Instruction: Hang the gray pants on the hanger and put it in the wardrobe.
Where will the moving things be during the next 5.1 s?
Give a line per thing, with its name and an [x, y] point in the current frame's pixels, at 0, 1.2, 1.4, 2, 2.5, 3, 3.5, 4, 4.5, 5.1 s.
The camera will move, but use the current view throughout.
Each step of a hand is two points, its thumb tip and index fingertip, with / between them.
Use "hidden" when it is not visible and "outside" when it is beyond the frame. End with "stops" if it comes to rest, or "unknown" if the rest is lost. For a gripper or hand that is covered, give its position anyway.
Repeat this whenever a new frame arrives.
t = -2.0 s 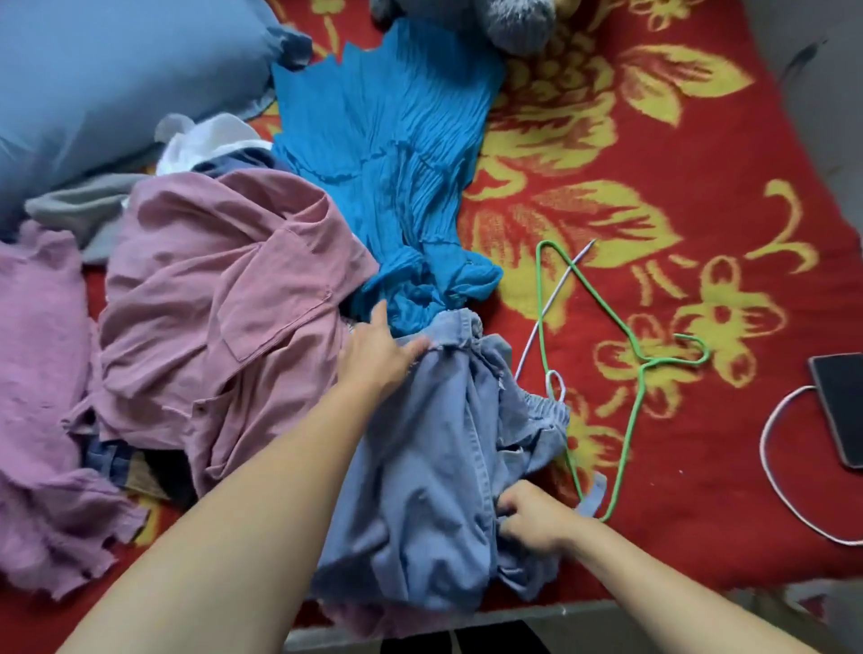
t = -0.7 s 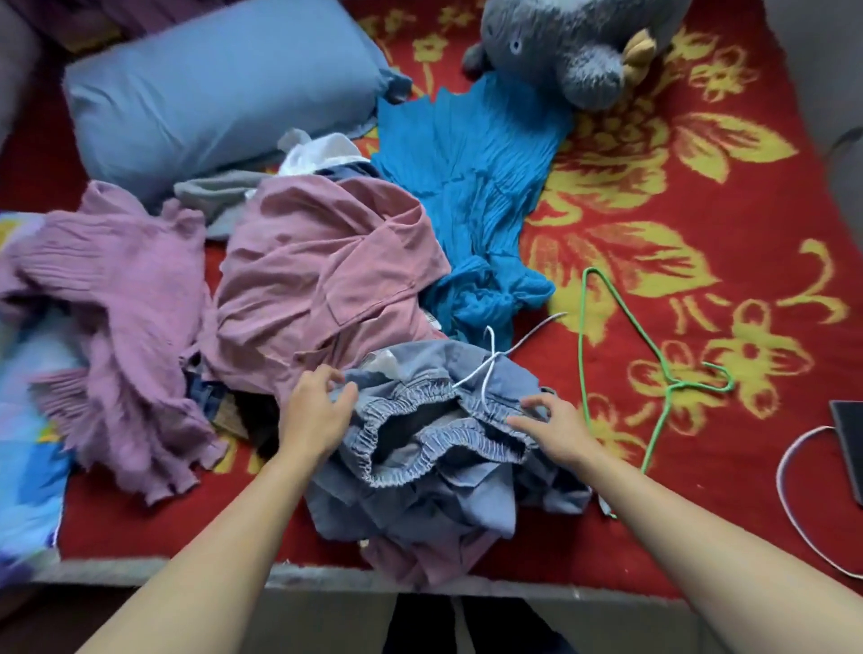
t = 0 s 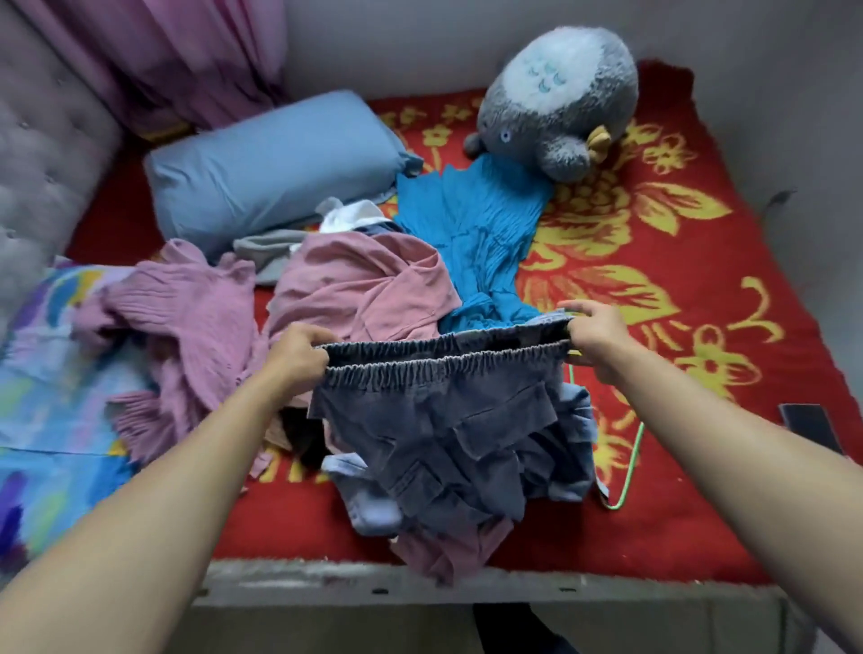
gray denim cargo pants: [445, 425] hidden hidden hidden outside [402, 376] [437, 372] [451, 397] [369, 385] [338, 404]

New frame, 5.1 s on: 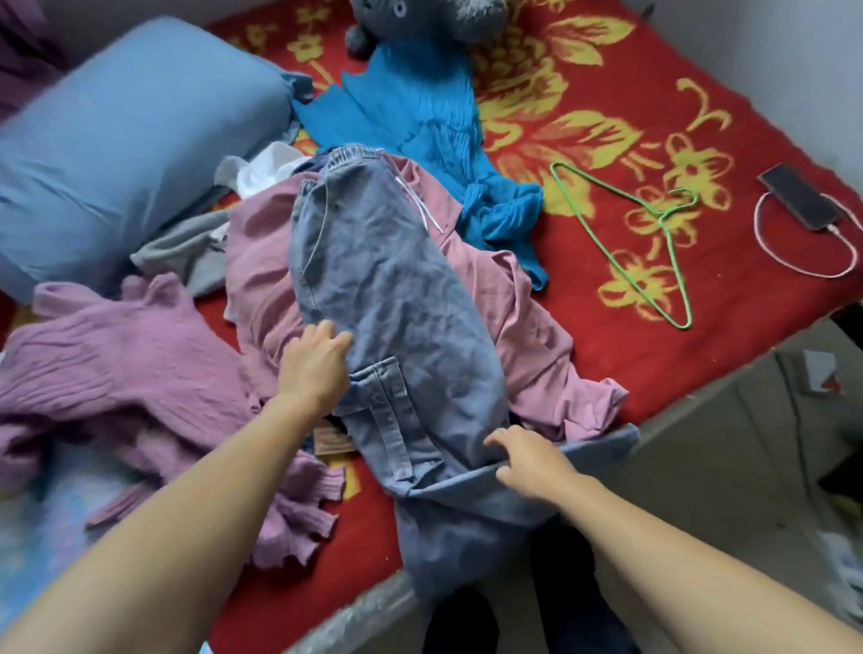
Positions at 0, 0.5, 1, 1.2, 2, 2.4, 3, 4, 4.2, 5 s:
green wire hanger: [636, 232] [636, 232] [636, 232] [636, 232] [636, 232] [636, 232] [593, 243] [392, 172] [387, 190] [367, 239]
left hand: [333, 359]/[342, 346] [423, 531]/[437, 501] [387, 599]/[390, 586] [406, 561]/[412, 548] [392, 304]/[389, 267] [445, 268]/[415, 247] [448, 268]/[419, 239] [243, 194]/[248, 195] [279, 164]/[285, 164] [342, 217]/[329, 209]
right hand: [502, 468]/[485, 441] [559, 514]/[551, 497] [544, 645]/[519, 620] [562, 572]/[538, 541] [491, 322]/[479, 307] [636, 234]/[654, 226] [610, 209]/[644, 224] [393, 177]/[387, 181] [390, 205]/[382, 203] [378, 253]/[370, 251]

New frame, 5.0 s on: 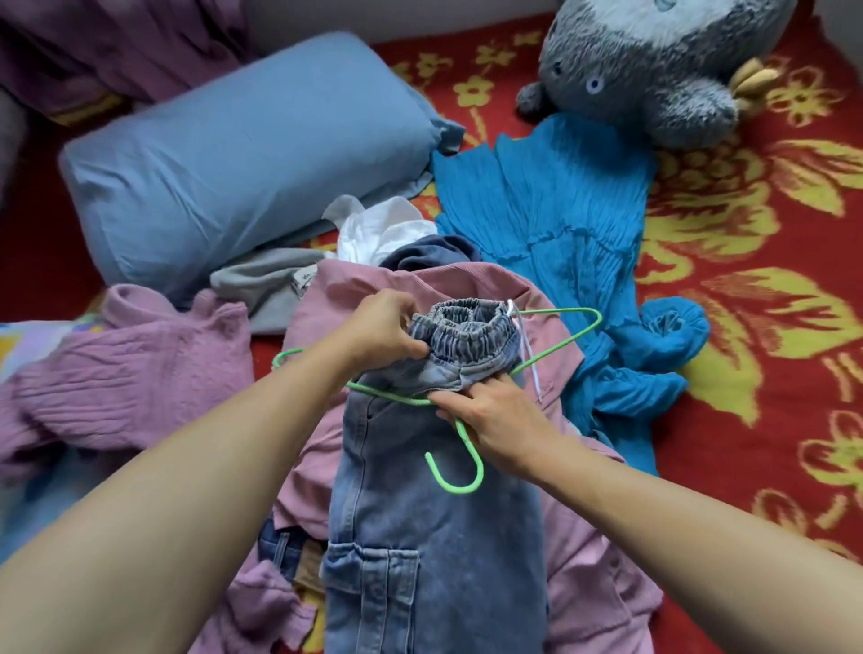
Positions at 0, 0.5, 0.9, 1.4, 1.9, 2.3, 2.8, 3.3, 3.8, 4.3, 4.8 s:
gray denim cargo pants: [438, 519] [436, 533] [426, 479] [421, 505] [423, 506] [429, 513] [428, 527] [431, 597] [391, 613] outside outside
green wire hanger: [445, 375] [475, 415] [472, 503] [471, 628] outside outside outside outside hidden hidden hidden
left hand: [423, 350]/[412, 332] [443, 363]/[421, 356] [411, 265]/[386, 267] [359, 287]/[348, 291] [345, 510]/[318, 493] [389, 573]/[377, 532] [364, 538]/[371, 501] [207, 510]/[197, 540] unknown
right hand: [448, 415]/[440, 404] [464, 456]/[456, 443] [480, 602]/[464, 568] outside outside outside outside outside unknown

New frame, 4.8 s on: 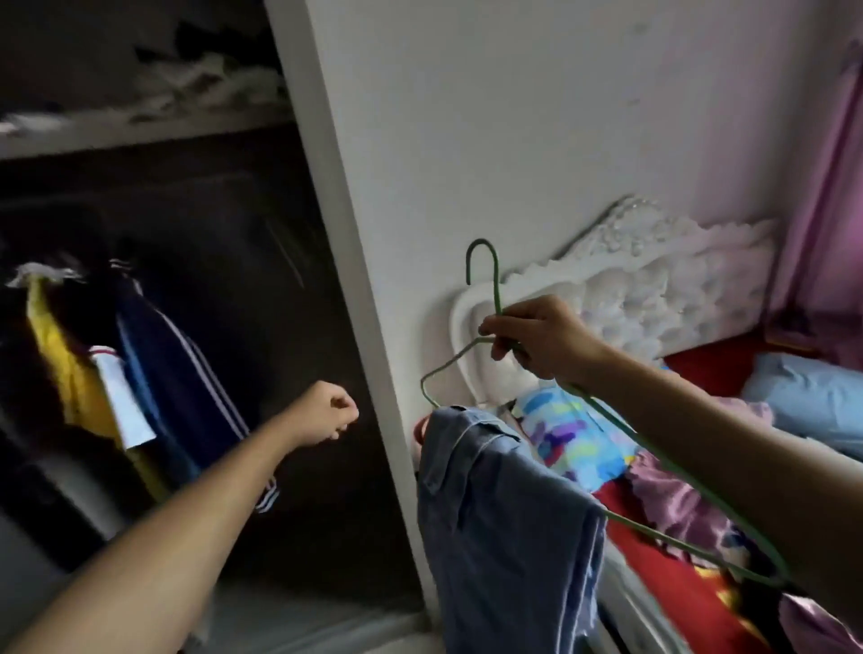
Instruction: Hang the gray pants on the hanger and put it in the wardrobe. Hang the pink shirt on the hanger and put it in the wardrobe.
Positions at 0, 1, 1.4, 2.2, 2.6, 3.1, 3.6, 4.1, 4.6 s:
gray denim cargo pants: [506, 539] [309, 442] [317, 380] [265, 378] [265, 378] hidden hidden hidden hidden
green wire hanger: [553, 418] [123, 291] [131, 246] outside outside hidden hidden hidden hidden
left hand: [353, 413]/[353, 422] [84, 334]/[87, 333] [96, 276]/[96, 275] [58, 239]/[61, 240] [160, 251]/[163, 256] [379, 376]/[382, 377] [632, 466]/[624, 466] [748, 493]/[741, 496] [809, 527]/[804, 531]
right hand: [485, 321]/[483, 341] [186, 255]/[176, 261] [160, 212]/[159, 219] [132, 226]/[141, 236] [213, 262]/[219, 262] [495, 437]/[509, 439] [838, 596]/[857, 607] outside outside

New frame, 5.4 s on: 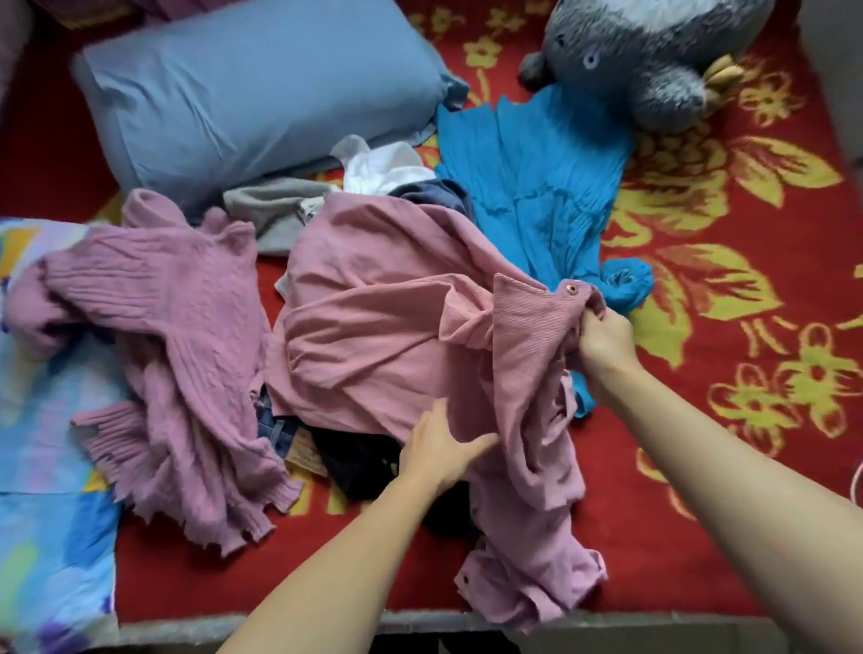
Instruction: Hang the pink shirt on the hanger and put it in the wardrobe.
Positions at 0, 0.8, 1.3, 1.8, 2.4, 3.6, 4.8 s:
pink button-up shirt: [431, 351] [442, 357] [418, 373] [304, 345] [193, 471] outside hidden
left hand: [498, 437]/[445, 400] [460, 398]/[468, 406] [321, 431]/[328, 395] outside unknown
right hand: [574, 305]/[562, 319] [584, 397]/[595, 322] [515, 372]/[523, 384] unknown

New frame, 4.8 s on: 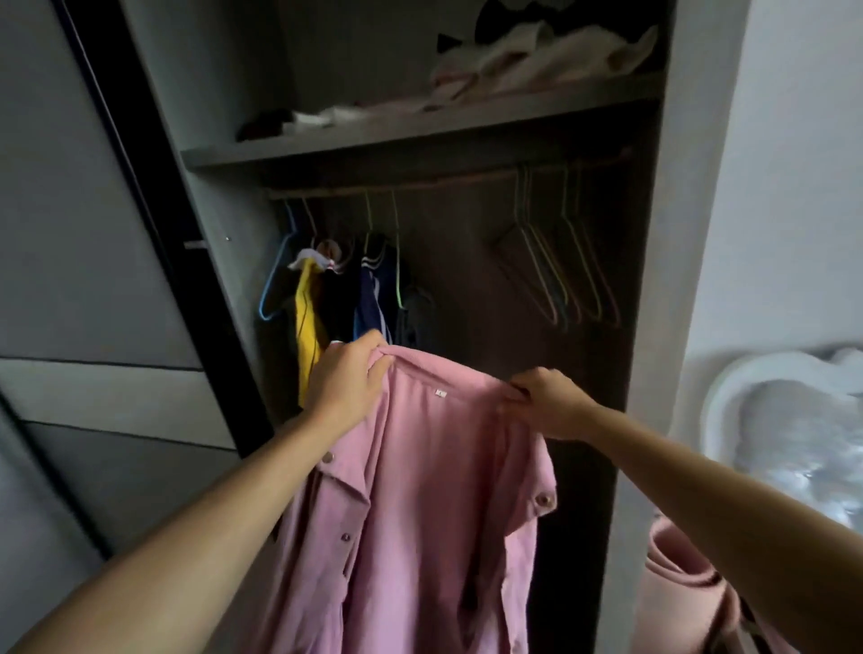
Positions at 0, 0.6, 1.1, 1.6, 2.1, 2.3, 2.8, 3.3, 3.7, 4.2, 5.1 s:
pink button-up shirt: [418, 506] [391, 389] [358, 365] [351, 404] [356, 523] [345, 554] [310, 572] [266, 550] [254, 530] [283, 541] [289, 523]
pink wire hanger: [529, 263] [529, 263] [516, 262] [508, 284] [509, 448] [512, 463] [505, 462] [414, 481] [374, 482] [354, 453] [379, 369]
left hand: [387, 352]/[381, 357] [389, 287]/[390, 289] [372, 283]/[375, 287] [371, 301]/[374, 304] [350, 377]/[355, 374] [333, 389]/[334, 389] [304, 390]/[310, 390] [332, 388]/[339, 391] [321, 383]/[307, 383] [313, 405]/[261, 403] [308, 374]/[299, 377]
right hand: [501, 409]/[528, 409] [529, 249]/[542, 244] [513, 240]/[528, 238] [506, 272]/[507, 279] [495, 389]/[499, 396] [514, 405]/[503, 432] [506, 400]/[501, 413] [396, 422]/[401, 445] [361, 424]/[342, 442] [446, 503]/[452, 498] [380, 414]/[397, 397]

